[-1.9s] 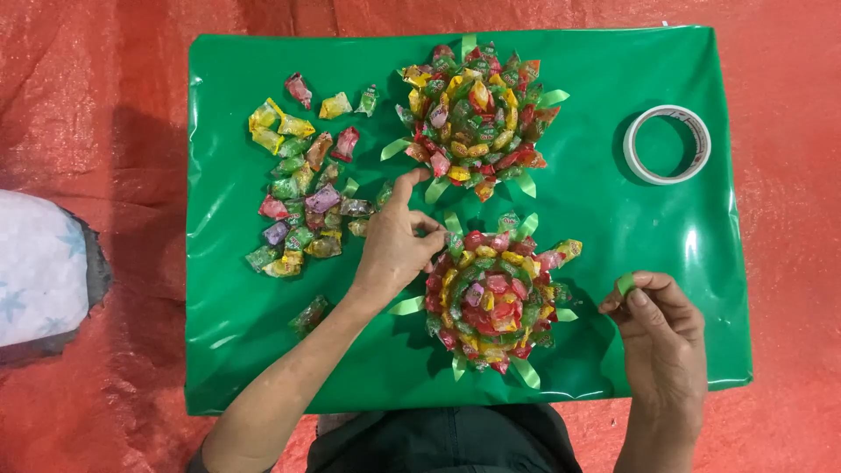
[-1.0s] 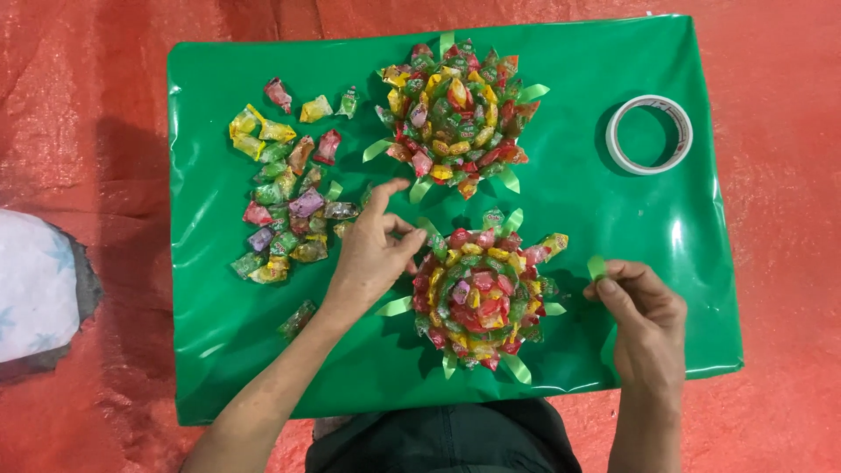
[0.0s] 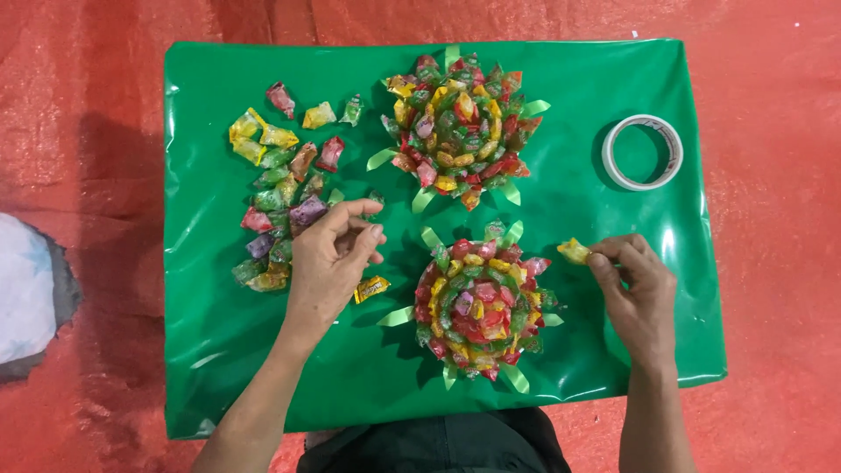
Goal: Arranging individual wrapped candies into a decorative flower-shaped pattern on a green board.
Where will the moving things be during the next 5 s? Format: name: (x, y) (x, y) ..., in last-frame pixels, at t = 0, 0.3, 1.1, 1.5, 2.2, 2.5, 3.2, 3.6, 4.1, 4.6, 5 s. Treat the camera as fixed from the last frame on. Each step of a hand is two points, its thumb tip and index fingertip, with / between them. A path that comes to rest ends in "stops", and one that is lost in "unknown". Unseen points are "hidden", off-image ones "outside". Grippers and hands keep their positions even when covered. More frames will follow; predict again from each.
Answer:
light green ribbon leaf: hidden hidden (575, 239) (572, 228) (568, 222) stops
yellow wrapped candy: (574, 251) (553, 308) (451, 293) (468, 287) (514, 319) (519, 295) (580, 250) (575, 241) (535, 250) (515, 235) (537, 227)
left hand: (376, 229)/(380, 207) (505, 303)/(508, 266) (437, 294)/(445, 289) (453, 295)/(459, 285) (509, 325)/(516, 306) (501, 299)/(506, 289) (448, 231)/(455, 216) (437, 225)/(444, 207) (465, 240)/(474, 238) (471, 232)/(477, 232) (454, 230)/(469, 221)
right hand: (594, 251)/(587, 258) (578, 309)/(570, 312) (590, 250)/(588, 234) (592, 244)/(595, 233) (532, 307)/(540, 316) (588, 331)/(534, 254) (602, 249)/(604, 241) (598, 238)/(595, 234) (546, 247)/(548, 241) (526, 235)/(526, 230) (558, 227)/(556, 223)

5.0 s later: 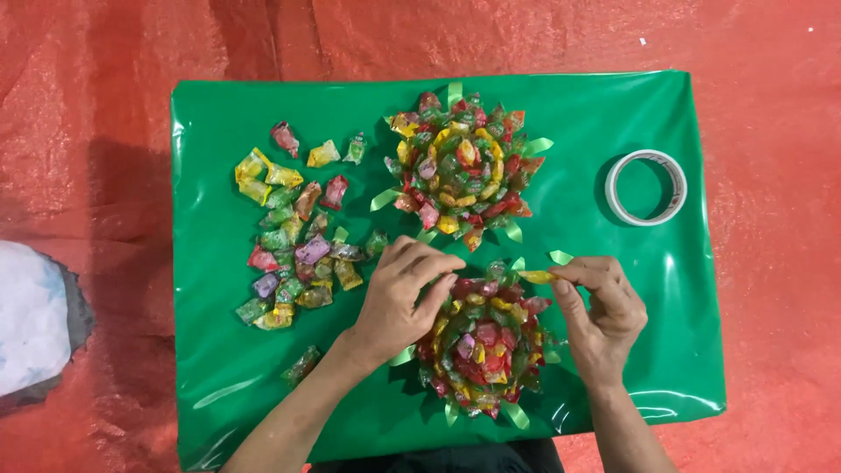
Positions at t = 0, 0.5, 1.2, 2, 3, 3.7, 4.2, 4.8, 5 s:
yellow wrapped candy: (535, 276) (542, 273) (552, 277) (493, 274) (475, 300) (472, 289) stops
left hand: (453, 277)/(468, 269) (451, 282)/(466, 276) (442, 272)/(459, 264) (472, 306)/(462, 289) (472, 307)/(463, 296) (461, 285)/(465, 273) (478, 286)/(484, 262) (476, 292)/(469, 285) (474, 296)/(467, 289)
right hand: (557, 276)/(554, 271) (560, 273)/(560, 269) (574, 276)/(575, 275) (503, 264)/(507, 266) (474, 278)/(478, 278) (597, 297)/(593, 288) (567, 395)/(557, 386) (549, 402)/(539, 382) (548, 406)/(540, 376)

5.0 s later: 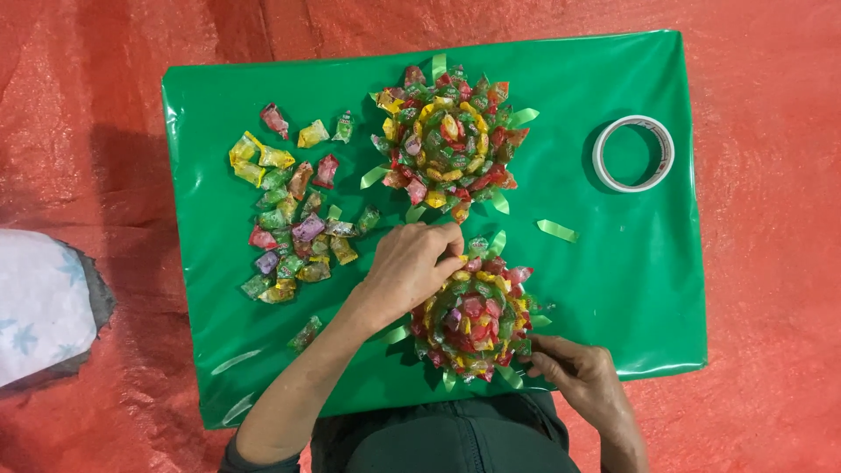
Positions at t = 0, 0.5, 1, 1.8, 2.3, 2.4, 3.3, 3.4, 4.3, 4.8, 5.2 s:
flower-shaped candy arrangement with pink centre: (473, 318) (472, 318) (472, 318) (471, 325) (475, 295) stops
yellow wrapped candy: (463, 260) (457, 259) (457, 260) (449, 265) (444, 235) (443, 233) (437, 245) stops
golden yellow wrapped candy: (363, 296) (363, 296) (363, 296) (363, 296) (363, 296) (363, 296) (363, 296) (361, 291) (449, 338) (464, 372) (477, 419)
left hand: (464, 262)/(457, 256) (450, 260)/(464, 243) (453, 258)/(462, 244) (437, 269)/(456, 261) (442, 242)/(441, 261) (444, 246)/(448, 252) (367, 312)/(360, 295) (362, 305)/(356, 288) (438, 342)/(457, 324) (454, 369)/(449, 365) (471, 411)/(469, 419)
right hand: (536, 362)/(530, 335) (537, 361)/(530, 331) (535, 360)/(529, 333) (537, 355)/(529, 332) (549, 327)/(546, 301) (551, 325)/(550, 298) (602, 305)/(592, 281) (610, 304)/(600, 279) (501, 361)/(496, 317) (477, 387)/(484, 374) (490, 434)/(477, 416)

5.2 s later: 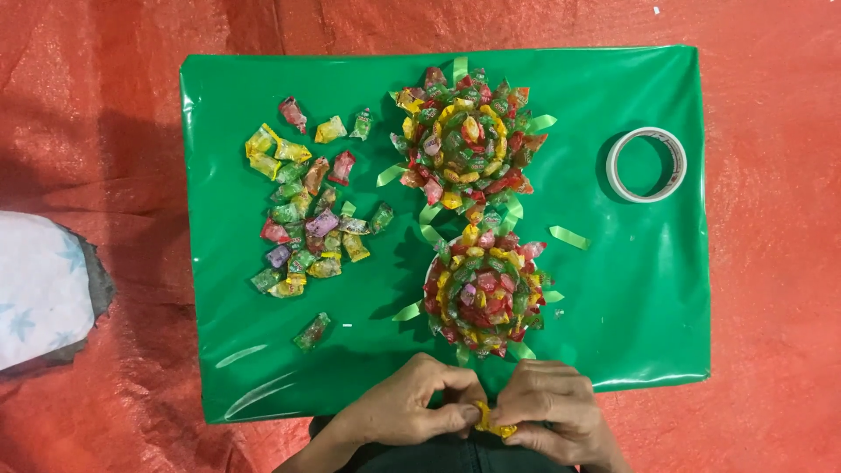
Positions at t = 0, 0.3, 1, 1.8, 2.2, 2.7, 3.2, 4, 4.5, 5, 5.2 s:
flower-shaped candy arrangement with pink centre: (485, 293) (485, 293) (485, 293) (457, 306) (457, 312) (456, 319) (456, 319) (456, 319) (456, 319) (453, 329) (454, 329)
golden yellow wrapped candy: (491, 420) (648, 361) (559, 363) (558, 357) (546, 298) (481, 236) (470, 251) (469, 255) (468, 255) (467, 263) (470, 263)
left hand: (482, 412)/(479, 420) (386, 322)/(398, 314) (400, 276)/(411, 254) (434, 238)/(443, 237) (448, 243)/(451, 232) (450, 257)/(463, 242) (446, 278)/(458, 263) (427, 266)/(439, 259) (424, 270)/(433, 271) stops
right hand: (505, 436)/(490, 418) (662, 362)/(648, 349) (569, 362)/(559, 357) (568, 359)/(560, 350) (552, 298)/(551, 288) (486, 230)/(487, 224) (475, 245)/(476, 242) (474, 249)/(472, 243) (468, 249)/(469, 243) (462, 255)/(462, 253) (471, 254)/(467, 251)

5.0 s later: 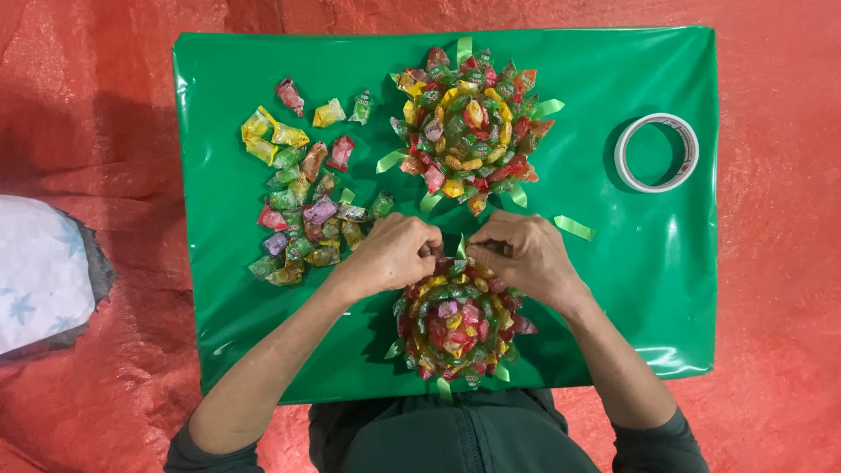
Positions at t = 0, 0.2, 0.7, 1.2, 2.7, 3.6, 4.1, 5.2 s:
left hand: (427, 259)/(436, 266) (427, 261)/(435, 267) (433, 255)/(441, 265) (461, 249)/(460, 244) (447, 268)/(443, 275) (450, 258)/(449, 260) (457, 283)/(460, 277) (452, 249)/(459, 242)
right hand: (468, 247)/(468, 244) (477, 246)/(473, 243) (478, 253)/(479, 241) (485, 251)/(489, 236) stops

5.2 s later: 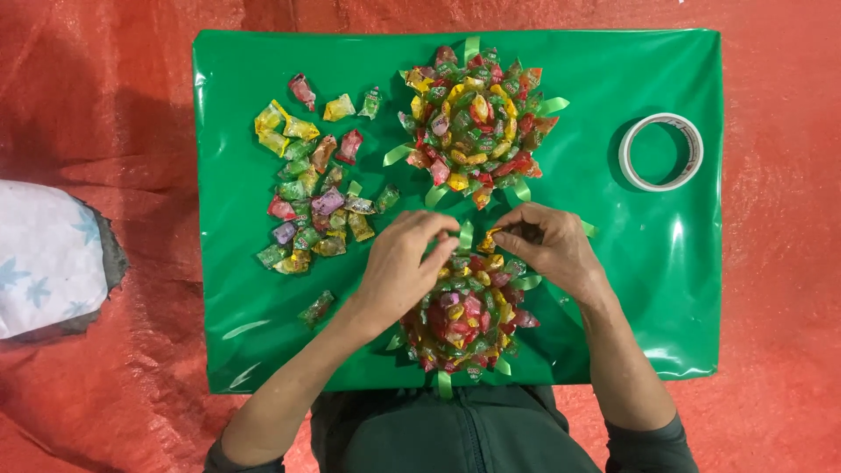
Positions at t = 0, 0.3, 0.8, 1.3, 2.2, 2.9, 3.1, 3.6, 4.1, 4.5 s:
flower-shaped candy arrangement with pink centre: (461, 315) (461, 315) (461, 315) (461, 315) (461, 315) (461, 315) (461, 315) (461, 315) (466, 300) (462, 290)
golden yellow wrapped candy: (488, 242) (488, 243) (488, 241) (487, 240) (488, 240) (488, 240) (488, 240) (489, 238) (491, 234) (501, 230)
left hand: (454, 240)/(461, 234) (457, 252)/(459, 235) (459, 268)/(450, 264) (455, 267)/(451, 273) (451, 249)/(464, 207) (448, 247)/(455, 210) (427, 238)/(433, 211) (372, 309)/(374, 304) (383, 281)/(394, 256) (377, 256)/(392, 233)
right hand: (490, 239)/(495, 231) (492, 240)/(497, 230) (492, 239)/(495, 230) (493, 236)/(497, 226) (493, 237)/(496, 228) (492, 237)/(495, 229) (492, 238)/(494, 229) (496, 236)/(495, 230) (499, 235)/(502, 229) (510, 228)/(511, 217)

